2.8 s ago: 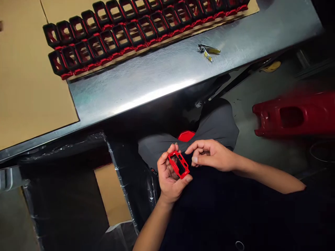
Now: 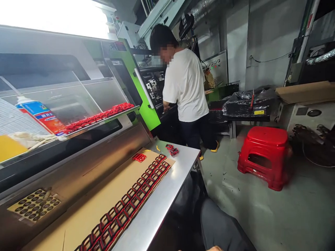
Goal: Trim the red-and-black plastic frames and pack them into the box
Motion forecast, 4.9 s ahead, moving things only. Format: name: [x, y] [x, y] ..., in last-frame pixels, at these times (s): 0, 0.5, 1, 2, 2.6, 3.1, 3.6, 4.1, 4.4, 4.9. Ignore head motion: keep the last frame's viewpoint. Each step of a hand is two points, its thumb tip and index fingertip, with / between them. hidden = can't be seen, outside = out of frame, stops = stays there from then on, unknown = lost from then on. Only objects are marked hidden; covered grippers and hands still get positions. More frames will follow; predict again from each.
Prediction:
metal nail clipper: hidden [195, 248] outside outside outside outside outside outside outside outside

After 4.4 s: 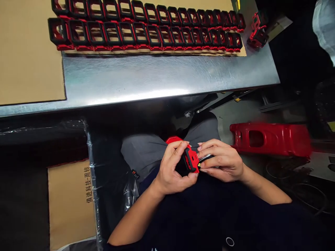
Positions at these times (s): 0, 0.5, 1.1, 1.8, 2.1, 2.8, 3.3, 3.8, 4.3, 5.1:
red-and-black plastic frame: [191, 160] [190, 159] [189, 158] [183, 156] [168, 158] [168, 163] [182, 166] [185, 167] [186, 169] [186, 170]
metal nail clipper: [205, 158] [203, 160] [202, 160] [197, 159] [202, 140] [204, 74] stops
left hand: [194, 169]/[189, 141] [194, 169]/[187, 140] [195, 168]/[186, 141] [192, 169]/[176, 142] [180, 172]/[159, 147] [178, 171]/[157, 152] [185, 170]/[177, 160] [187, 171]/[181, 160] [187, 172]/[183, 162] [187, 174]/[184, 163]
right hand: [202, 170]/[202, 169] [201, 171]/[201, 170] [201, 170]/[199, 170] [196, 163]/[196, 165] [201, 144]/[209, 134] [195, 118]/[194, 113] [183, 162]/[185, 169] [190, 164]/[194, 172] [188, 165]/[195, 173] [189, 167]/[194, 175]

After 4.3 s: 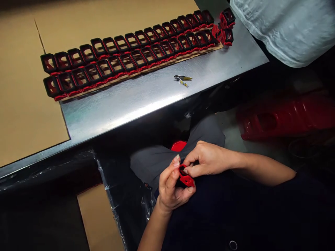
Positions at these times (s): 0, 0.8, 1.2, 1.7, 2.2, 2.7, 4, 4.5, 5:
red-and-black plastic frame: [185, 176] [186, 177] [185, 178] [185, 177] [184, 174] [174, 167] [181, 163] [178, 166] [81, 210]
left hand: [190, 177]/[177, 172] [191, 179]/[178, 173] [190, 178]/[177, 172] [190, 178]/[177, 171] [190, 178]/[171, 166] [184, 180]/[164, 156] [188, 171]/[167, 154] [178, 176]/[170, 169] [80, 213]/[83, 211]
right hand: [188, 171]/[196, 177] [189, 173]/[195, 179] [190, 172]/[199, 178] [190, 172]/[199, 177] [186, 160]/[191, 164] [187, 170]/[177, 177] [187, 165]/[180, 169] [180, 172]/[174, 164] [173, 150]/[172, 143]

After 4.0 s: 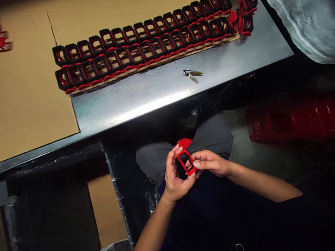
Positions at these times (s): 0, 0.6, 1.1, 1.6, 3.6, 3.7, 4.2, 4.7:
red-and-black plastic frame: [186, 162] [183, 165] [91, 197] [139, 161] hidden hidden hidden hidden
red-and-black plastic frame: hidden hidden hidden hidden [249, 37] [250, 33] [184, 147] [195, 156]
red-and-black plastic frame: hidden hidden hidden hidden hidden hidden [172, 157] [182, 167]
left hand: [193, 171]/[173, 152] [183, 175]/[175, 168] [90, 200]/[92, 197] [142, 165]/[141, 163] unknown
right hand: [193, 165]/[185, 167] [185, 171]/[180, 163] [179, 148]/[177, 140] [192, 133]/[197, 130] [247, 47]/[244, 48] [251, 45]/[246, 47] [189, 154]/[182, 153] [198, 159]/[192, 151]

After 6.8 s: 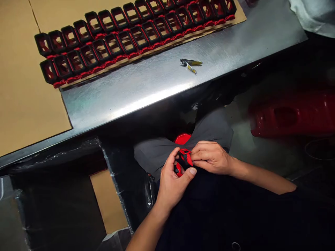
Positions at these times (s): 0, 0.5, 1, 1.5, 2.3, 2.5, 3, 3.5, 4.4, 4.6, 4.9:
red-and-black plastic frame: [185, 158] [185, 161] [187, 162] [185, 165] [192, 169] [190, 167] [189, 164] [188, 161] [182, 166] [183, 167] [188, 167]
red-and-black plastic frame: [178, 169] [179, 172] [180, 171] [178, 174] [182, 178] [180, 177] [180, 175] [179, 172] [175, 175] [177, 177] [177, 174]
left hand: [194, 166]/[179, 148] [190, 167]/[177, 147] [191, 167]/[173, 150] [185, 166]/[169, 175] [196, 178]/[168, 164] [195, 175]/[166, 157] [194, 171]/[170, 155] [190, 170]/[178, 149] [186, 174]/[175, 151] [187, 175]/[177, 151] [190, 175]/[171, 148]
right hand: [190, 161]/[187, 163] [194, 155]/[187, 153] [190, 156]/[184, 156] [189, 173]/[183, 161] [193, 163]/[183, 162] [193, 162]/[182, 163] [193, 164]/[182, 165] [189, 162]/[185, 157] [187, 159]/[183, 164] [186, 158]/[186, 164] [189, 161]/[189, 164]

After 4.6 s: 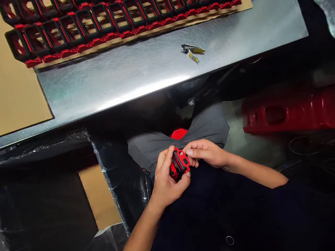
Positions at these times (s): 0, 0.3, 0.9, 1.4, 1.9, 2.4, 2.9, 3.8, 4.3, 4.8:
metal nail clipper: [192, 52] [192, 52] [192, 52] [192, 52] [200, 50] [204, 146] [202, 163] [201, 163] [195, 167] [201, 75]
red-and-black plastic frame: [181, 161] [186, 161] [179, 163] [170, 163] [164, 165] [182, 162] [186, 162] [185, 161] [182, 162] [163, 166]
red-and-black plastic frame: [174, 172] [175, 169] [172, 171] [165, 174] [158, 177] [171, 173] [174, 171] [174, 170] [170, 171] hidden
left hand: [184, 169]/[175, 144] [187, 169]/[170, 142] [185, 179]/[180, 150] [175, 183]/[165, 147] [173, 184]/[156, 149] [185, 168]/[173, 146] [191, 172]/[179, 149] [191, 174]/[178, 149] [189, 174]/[174, 149] [172, 184]/[160, 151]
right hand: [185, 152]/[184, 158] [188, 155]/[187, 159] [188, 164]/[181, 167] [200, 70]/[219, 41] [194, 58]/[205, 45] [203, 147]/[199, 141] [199, 172]/[199, 170] [197, 174]/[195, 171] [196, 174]/[193, 175] [199, 84]/[205, 79]

